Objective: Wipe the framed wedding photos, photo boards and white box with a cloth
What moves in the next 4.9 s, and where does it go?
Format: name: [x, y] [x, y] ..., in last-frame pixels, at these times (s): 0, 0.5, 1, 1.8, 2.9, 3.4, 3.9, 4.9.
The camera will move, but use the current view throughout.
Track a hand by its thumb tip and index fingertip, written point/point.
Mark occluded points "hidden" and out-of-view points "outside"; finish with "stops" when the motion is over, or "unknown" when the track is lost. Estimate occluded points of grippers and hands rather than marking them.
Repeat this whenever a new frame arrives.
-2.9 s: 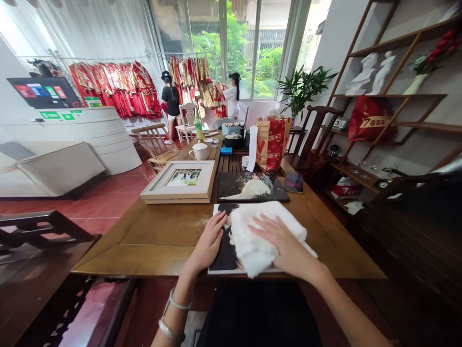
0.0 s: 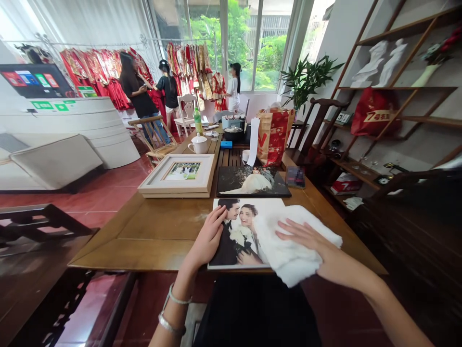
white cloth: [297, 243] [266, 220] [263, 221] [256, 265] [255, 209] [263, 265] [263, 223] [288, 246]
left hand: [222, 224]/[231, 210] [222, 224]/[231, 210] [223, 223]/[229, 208] [220, 218]/[223, 204] [224, 221]/[225, 205] stops
right hand: [307, 261]/[276, 236] [278, 240]/[249, 216] [274, 240]/[245, 218] [266, 299]/[231, 255] [257, 229]/[239, 204] [277, 300]/[237, 249] [268, 249]/[243, 214] [302, 279]/[263, 234]

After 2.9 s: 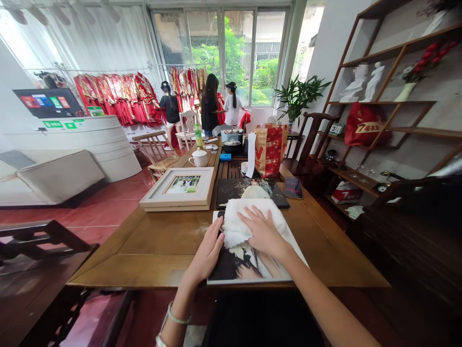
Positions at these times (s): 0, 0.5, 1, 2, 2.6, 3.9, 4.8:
white cloth: [254, 222] [262, 279] [262, 235] [287, 260] [279, 211] [299, 271] [275, 235]
right hand: [257, 242]/[239, 216] [278, 317]/[237, 263] [268, 263]/[242, 227] [303, 295]/[263, 247] [275, 226]/[266, 205] [315, 308]/[272, 253] [282, 258]/[257, 225]

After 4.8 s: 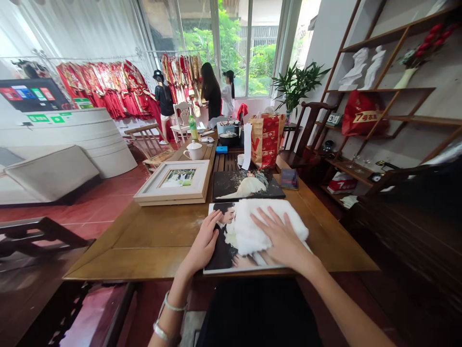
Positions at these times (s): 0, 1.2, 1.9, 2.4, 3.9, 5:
white cloth: [269, 225] [265, 230] [251, 222] [243, 223] [259, 257] [266, 210]
right hand: [275, 247]/[251, 216] [271, 255]/[247, 221] [255, 239]/[234, 212] [246, 243]/[225, 216] [265, 286]/[237, 242] [267, 229]/[251, 204]

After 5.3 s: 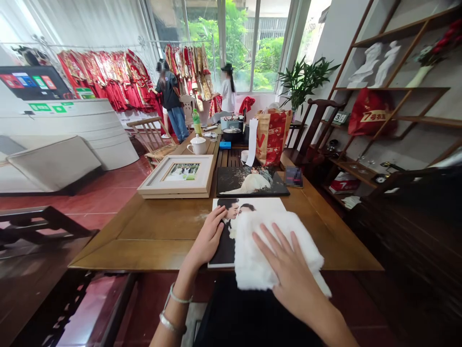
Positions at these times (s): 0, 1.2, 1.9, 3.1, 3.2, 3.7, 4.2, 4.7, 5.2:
white cloth: [276, 249] [276, 205] [271, 255] [271, 260] [276, 245] [281, 241] [275, 205] [286, 247] [279, 219]
right hand: [288, 277]/[253, 233] [283, 227]/[259, 204] [286, 292]/[250, 242] [290, 294]/[247, 245] [290, 273]/[253, 233] [293, 268]/[258, 229] [276, 223]/[257, 200] [308, 275]/[263, 238] [288, 240]/[261, 214]

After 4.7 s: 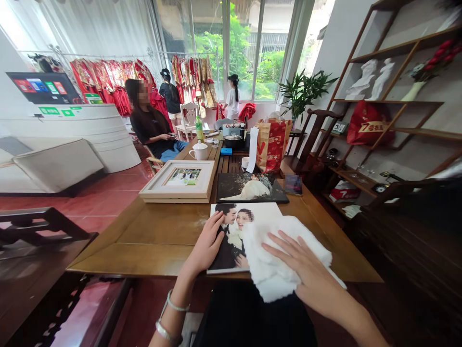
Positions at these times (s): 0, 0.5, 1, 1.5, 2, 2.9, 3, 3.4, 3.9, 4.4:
white cloth: [285, 255] [278, 226] [278, 220] [289, 247] [277, 212] [253, 213] [247, 205] [256, 221] [255, 230] [266, 246]
right hand: [307, 285]/[262, 246] [287, 248]/[260, 221] [284, 239]/[261, 217] [303, 277]/[267, 238] [282, 228]/[262, 208] [262, 224]/[238, 210] [255, 217]/[231, 207] [261, 238]/[237, 217] [249, 252]/[238, 224] [267, 268]/[246, 235]

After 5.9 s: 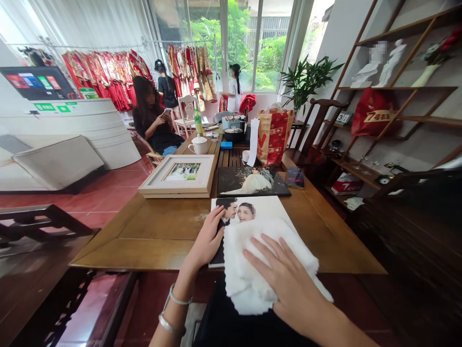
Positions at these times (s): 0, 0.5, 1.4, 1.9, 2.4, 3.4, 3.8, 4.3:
white cloth: [268, 262] [266, 227] [277, 217] [281, 226] [283, 222] [266, 261] [266, 205] [282, 246]
right hand: [280, 291]/[244, 251] [274, 250]/[247, 221] [290, 238]/[261, 214] [296, 246]/[265, 221] [297, 245]/[265, 217] [290, 290]/[246, 250] [270, 221]/[252, 201] [305, 270]/[263, 237]

